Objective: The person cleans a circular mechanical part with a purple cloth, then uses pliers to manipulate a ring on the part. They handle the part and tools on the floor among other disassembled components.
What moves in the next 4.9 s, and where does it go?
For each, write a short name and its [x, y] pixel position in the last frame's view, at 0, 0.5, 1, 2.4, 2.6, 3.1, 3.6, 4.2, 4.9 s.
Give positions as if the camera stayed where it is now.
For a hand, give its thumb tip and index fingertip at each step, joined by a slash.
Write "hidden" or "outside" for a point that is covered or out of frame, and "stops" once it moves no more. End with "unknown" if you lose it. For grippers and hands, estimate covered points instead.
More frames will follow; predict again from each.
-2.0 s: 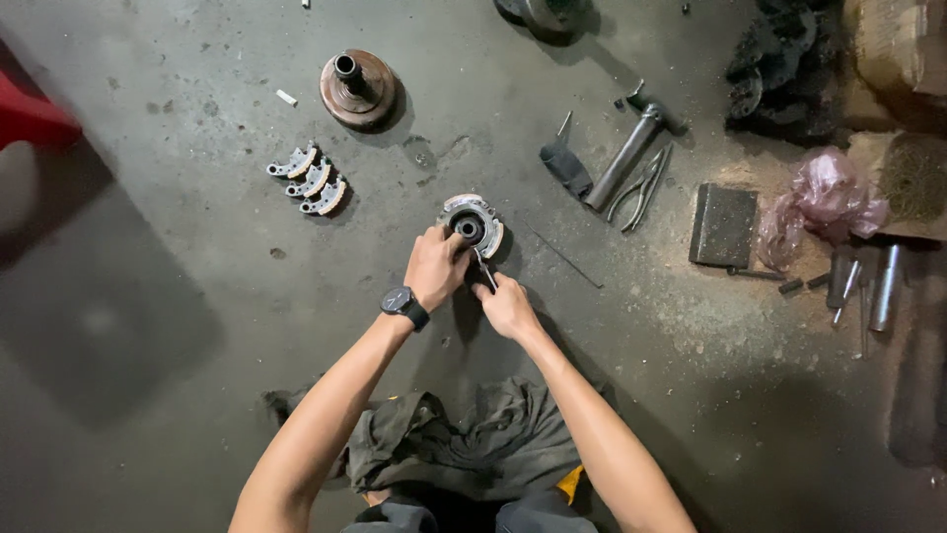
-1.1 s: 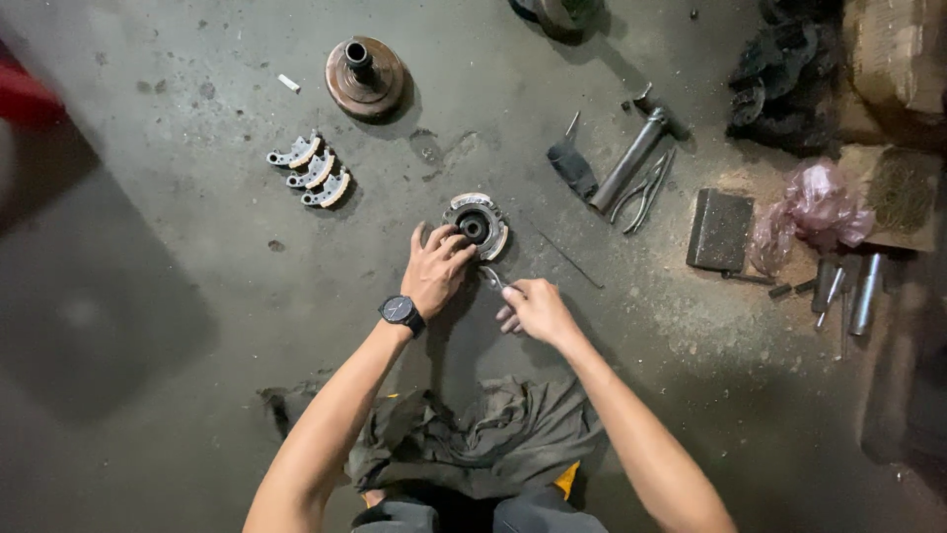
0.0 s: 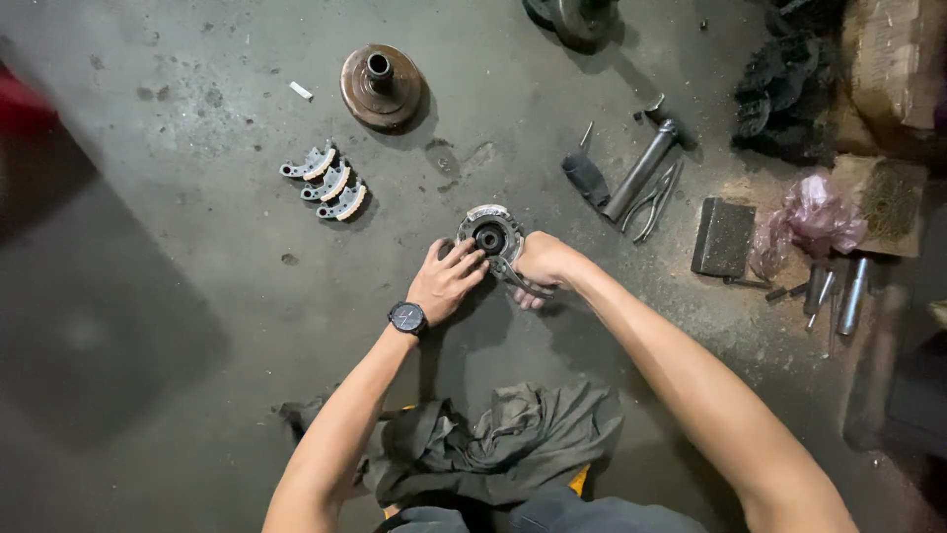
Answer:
dark-handled snap ring pliers: [516, 278] [514, 282] [514, 279] [503, 276] [502, 277] [501, 270] [565, 206] [515, 197] [499, 231]
left hand: [471, 281]/[485, 263] [471, 283]/[484, 266] [473, 284]/[485, 267] [470, 285]/[483, 269] [471, 284]/[483, 270] [472, 283]/[483, 266] [427, 208]/[437, 190] [432, 147]/[428, 133] [486, 221]/[479, 197]
right hand: [515, 264]/[515, 279] [514, 267]/[513, 283] [511, 266]/[515, 284] [519, 272]/[516, 291] [519, 272]/[517, 290] [520, 267]/[525, 271] [552, 234]/[551, 233] [509, 211]/[498, 216] [498, 245]/[500, 264]

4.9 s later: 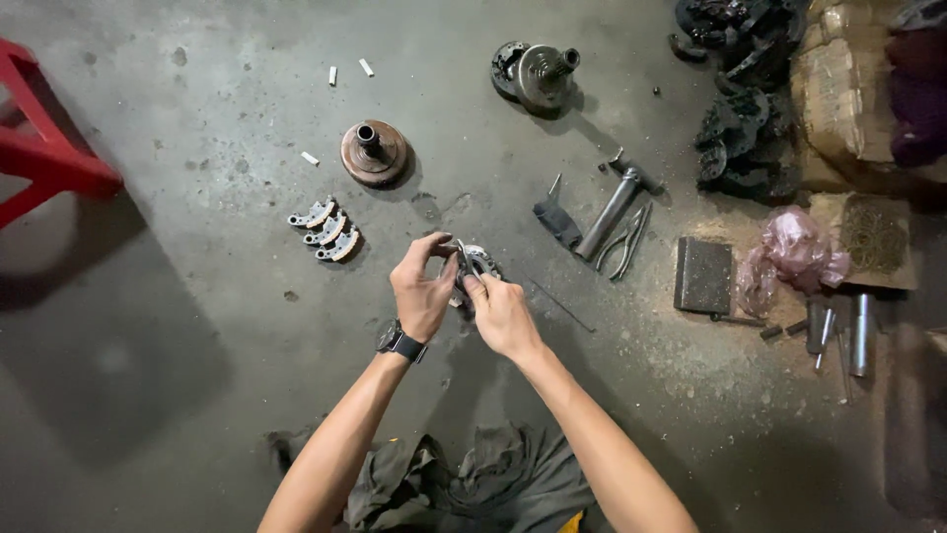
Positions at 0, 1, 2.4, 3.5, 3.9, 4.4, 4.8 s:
dark-handled snap ring pliers: [471, 266] [528, 255] [495, 324] [487, 312] stops
left hand: [454, 255]/[445, 234] [418, 276]/[407, 247] [460, 278]/[458, 283] [461, 282]/[463, 287] [399, 268]/[388, 267] [431, 272]/[424, 270] [470, 278]/[466, 270]
right hand: [468, 277]/[476, 297] [528, 261]/[511, 276] [493, 334]/[502, 349] [482, 325]/[490, 328] stops

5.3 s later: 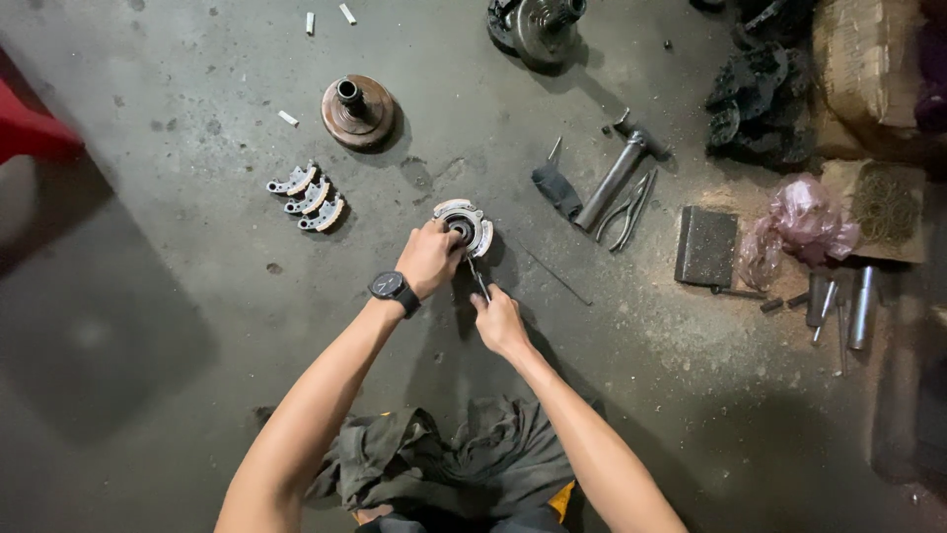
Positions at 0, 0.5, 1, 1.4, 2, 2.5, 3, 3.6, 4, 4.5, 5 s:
dark-handled snap ring pliers: [479, 280] [482, 283] [502, 278] [498, 270] [493, 264] [488, 263] [530, 231] [490, 232] [477, 240] stops
left hand: [461, 253]/[456, 247] [456, 267]/[458, 255] [448, 270]/[460, 250] [450, 273]/[466, 251] [455, 274]/[468, 252] [455, 276]/[468, 254] [417, 215]/[417, 202] [415, 181]/[407, 167] [434, 206]/[436, 202] [451, 225]/[448, 220] [455, 230]/[454, 223]
right hand: [474, 295]/[483, 296] [479, 293]/[488, 300] [507, 263]/[501, 280] [500, 255]/[501, 276] [495, 253]/[491, 267] [490, 253]/[497, 270] [518, 253]/[521, 256] [482, 247]/[480, 253] [481, 244]/[472, 264] [471, 249]/[477, 266] [478, 244]/[483, 265]

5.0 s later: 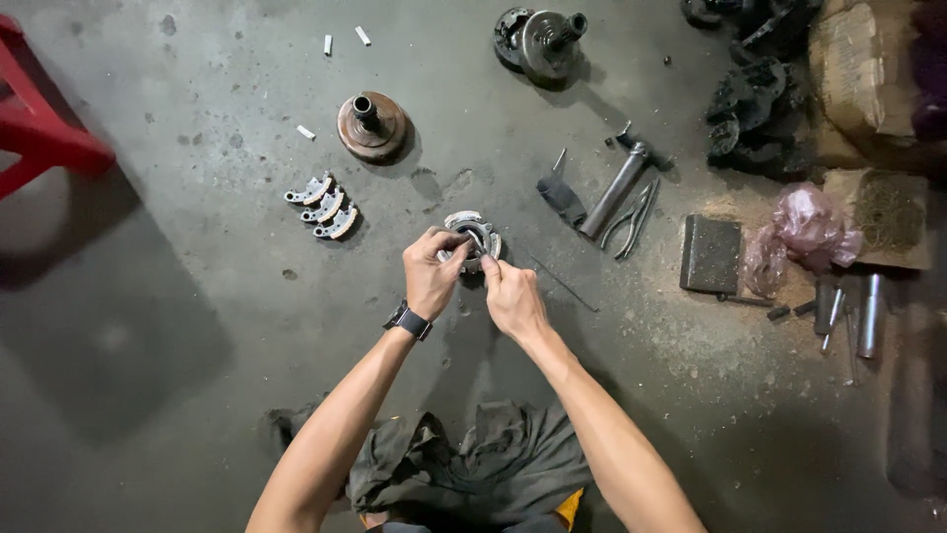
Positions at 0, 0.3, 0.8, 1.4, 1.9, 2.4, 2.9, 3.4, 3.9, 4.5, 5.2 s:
dark-handled snap ring pliers: [482, 253] [481, 255] [569, 250] [513, 302] [507, 285] stops
left hand: [463, 243]/[462, 237] [464, 245]/[461, 239] [436, 255]/[420, 224] [476, 284]/[482, 210] [477, 269]/[477, 209] [478, 271]/[475, 208] [390, 240]/[383, 231] [411, 249]/[403, 243] [469, 251]/[470, 245] [485, 253]/[479, 247] [479, 272]/[478, 263]
right hand: [486, 256]/[491, 278] [486, 260]/[490, 281] [547, 257]/[539, 264] [513, 313]/[521, 332] [506, 298]/[517, 315] [501, 305]/[513, 307] [502, 294]/[510, 301] stops

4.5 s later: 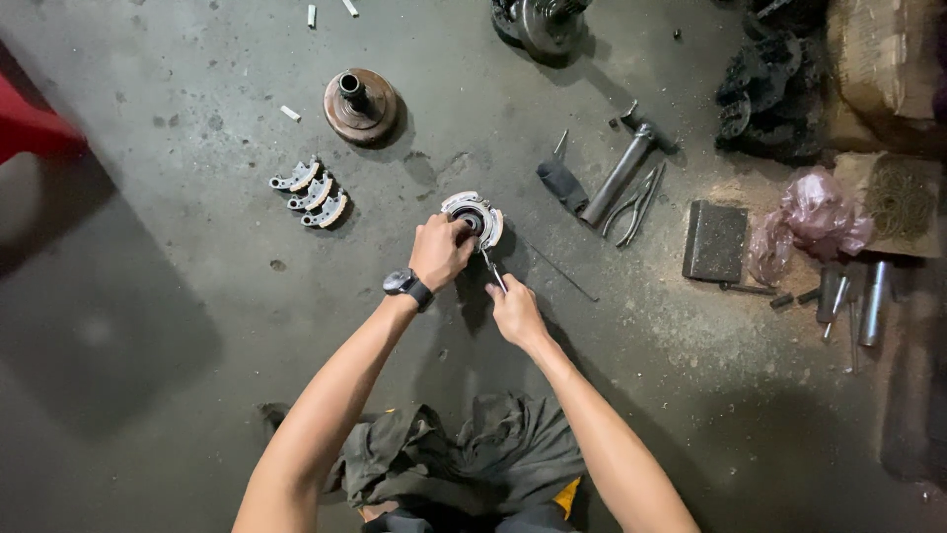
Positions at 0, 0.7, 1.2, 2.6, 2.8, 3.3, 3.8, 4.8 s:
dark-handled snap ring pliers: [494, 274] [493, 275] [504, 271] [505, 261] [507, 256] [489, 250] [502, 250] [506, 228]
left hand: [473, 242]/[467, 235] [467, 262]/[466, 252] [454, 267]/[471, 245] [460, 270]/[474, 248] [450, 270]/[465, 250] [450, 258]/[450, 231] [450, 264]/[452, 193] [478, 251]/[452, 180]
right hand: [492, 284]/[499, 290] [493, 288]/[500, 297] [508, 254]/[502, 273] [504, 248]/[514, 269] [510, 264]/[517, 279] [496, 265]/[504, 275] [509, 260]/[512, 269] [510, 244]/[517, 255]

